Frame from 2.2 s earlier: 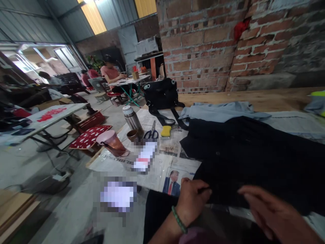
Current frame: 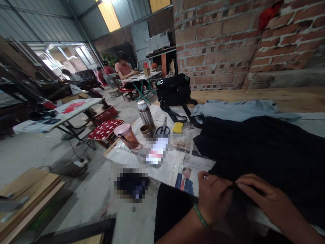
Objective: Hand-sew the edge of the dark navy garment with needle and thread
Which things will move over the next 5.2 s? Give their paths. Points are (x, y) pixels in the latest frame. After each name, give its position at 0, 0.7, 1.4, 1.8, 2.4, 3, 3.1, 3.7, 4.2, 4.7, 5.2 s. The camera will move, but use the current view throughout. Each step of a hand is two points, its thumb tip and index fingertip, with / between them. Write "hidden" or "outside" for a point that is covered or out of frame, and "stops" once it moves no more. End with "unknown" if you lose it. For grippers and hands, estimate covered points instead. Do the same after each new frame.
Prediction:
dark navy garment: (263, 161) (260, 162) (261, 166) (259, 167) (265, 153) (271, 153) (269, 152) (262, 153) (265, 152) (267, 152) (267, 152)
sewing needle with thread: (235, 184) (253, 152) (268, 146) (277, 142) (287, 150) (285, 142) (284, 141) (277, 128) (234, 157) (232, 159) (225, 159)
left hand: (230, 190)/(237, 186) (225, 187)/(233, 184) (221, 185)/(229, 181) (218, 186)/(226, 182) (220, 158)/(224, 156) (224, 163)/(223, 159) (223, 160)/(223, 161) (222, 159)/(218, 157) (223, 160)/(218, 159) (223, 160)/(219, 160) (224, 160)/(221, 162)
right hand: (239, 185)/(235, 182) (257, 151)/(255, 150) unknown

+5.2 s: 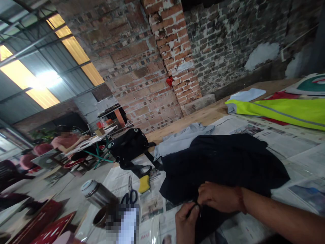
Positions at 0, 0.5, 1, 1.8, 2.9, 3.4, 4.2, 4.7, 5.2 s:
dark navy garment: (218, 173) (218, 172) (221, 174) (218, 176) (218, 174) (218, 174) (219, 175) (220, 174) (225, 177)
sewing needle with thread: (199, 203) (198, 204) (197, 204) (230, 158) (203, 212) (203, 212) (200, 212) (195, 205) hidden
left hand: (198, 206)/(199, 208) (195, 205)/(195, 205) (193, 204)/(195, 207) (192, 208)/(192, 206) (195, 211)/(194, 207) (196, 211)/(197, 209) (194, 214)/(198, 210) (193, 217)/(198, 211) (172, 209)/(172, 199)
right hand: (205, 203)/(202, 212) (205, 191)/(195, 190) (200, 204)/(198, 209) (234, 162)/(229, 158) (209, 217)/(209, 225) (209, 217)/(209, 227) (205, 217)/(199, 221) (198, 204)/(193, 207) (200, 199)/(198, 203)

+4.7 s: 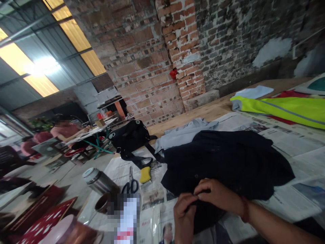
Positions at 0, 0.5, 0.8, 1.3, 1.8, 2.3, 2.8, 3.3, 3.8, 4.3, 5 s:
dark navy garment: (222, 168) (227, 171) (228, 171) (228, 169) (226, 171) (222, 169) (221, 169) stops
sewing needle with thread: (196, 197) hidden hidden hidden hidden (200, 188) (199, 189) (197, 184) (204, 161) (215, 142) (198, 193)
left hand: (193, 207)/(199, 202) (173, 199)/(173, 190) (155, 193)/(153, 185) (155, 188)/(151, 184) (168, 193)/(171, 183) (195, 198)/(196, 189) (195, 202)/(196, 200) (196, 199)/(196, 201) (191, 201)/(190, 198) (190, 200)/(191, 199) (193, 206)/(195, 203)
right hand: (198, 195)/(193, 198) (200, 192)/(198, 195) (200, 194)/(198, 198) (200, 194)/(199, 199) (200, 193)/(198, 196) (202, 187)/(201, 189) (200, 187)/(200, 192) (197, 180)/(198, 185) (205, 160)/(202, 157) (219, 142)/(216, 140) (202, 188)/(201, 194)

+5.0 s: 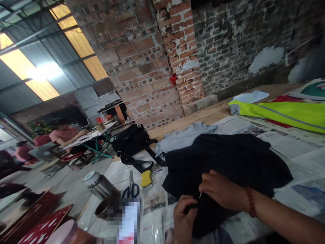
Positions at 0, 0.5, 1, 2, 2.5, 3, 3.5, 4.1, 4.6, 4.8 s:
sewing needle with thread: (201, 195) (199, 196) (201, 195) (197, 198) (198, 197) (198, 195) (199, 193) (212, 177) (224, 171) (212, 219)
left hand: (195, 209)/(197, 205) (196, 209)/(199, 207) (196, 210)/(198, 206) (196, 208)/(198, 205) (195, 202)/(195, 205) (196, 204)/(194, 203) (198, 208)/(195, 198) (197, 210)/(195, 204) (191, 201)/(190, 200) (191, 201)/(189, 199)
right hand: (204, 190)/(204, 196) (206, 194)/(202, 201) (204, 189)/(200, 196) (201, 202)/(188, 195) (210, 195)/(205, 192) (213, 193)/(205, 191) (202, 193)/(199, 198) (214, 169)/(212, 175) (225, 180)/(220, 182) (218, 228)/(223, 239)

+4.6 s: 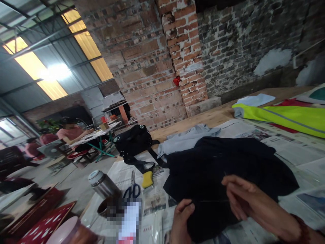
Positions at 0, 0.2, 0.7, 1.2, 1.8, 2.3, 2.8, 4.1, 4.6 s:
sewing needle with thread: (225, 176) (213, 224) (216, 208) (204, 220) (205, 220) (202, 214) hidden (202, 194) (203, 190)
left hand: (192, 205)/(191, 203) (192, 204)/(190, 202) (194, 206)/(191, 204) (192, 211)/(193, 206) (201, 219)/(206, 216) (198, 217)/(203, 217) (198, 218)/(203, 214) (198, 212)/(193, 197) (198, 215)/(193, 197)
right hand: (227, 185)/(221, 187) (218, 233)/outside (221, 216)/(224, 227) (210, 228)/(208, 236) (208, 221)/(209, 233) (210, 218)/(203, 217) (211, 204)/(204, 204) (203, 192)/(204, 198) (204, 183)/(205, 189)

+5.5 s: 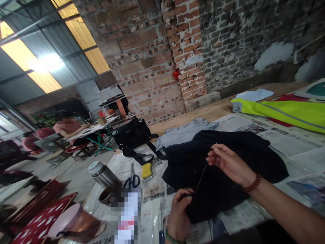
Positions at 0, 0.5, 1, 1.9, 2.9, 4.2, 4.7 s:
sewing needle with thread: (216, 144) (199, 169) (196, 193) (195, 187) (190, 194) (221, 160) (247, 174)
left hand: (190, 198)/(188, 194) (191, 197)/(190, 194) (192, 197)/(190, 201) (193, 199)/(193, 205) (191, 192)/(190, 195) (199, 208)/(195, 198) (195, 209)/(191, 197)
right hand: (215, 149)/(214, 148) (202, 171)/(199, 172) (203, 191)/(198, 197) (199, 191)/(194, 187) (193, 198)/(191, 200) (222, 164)/(219, 167) (245, 176)/(244, 180)

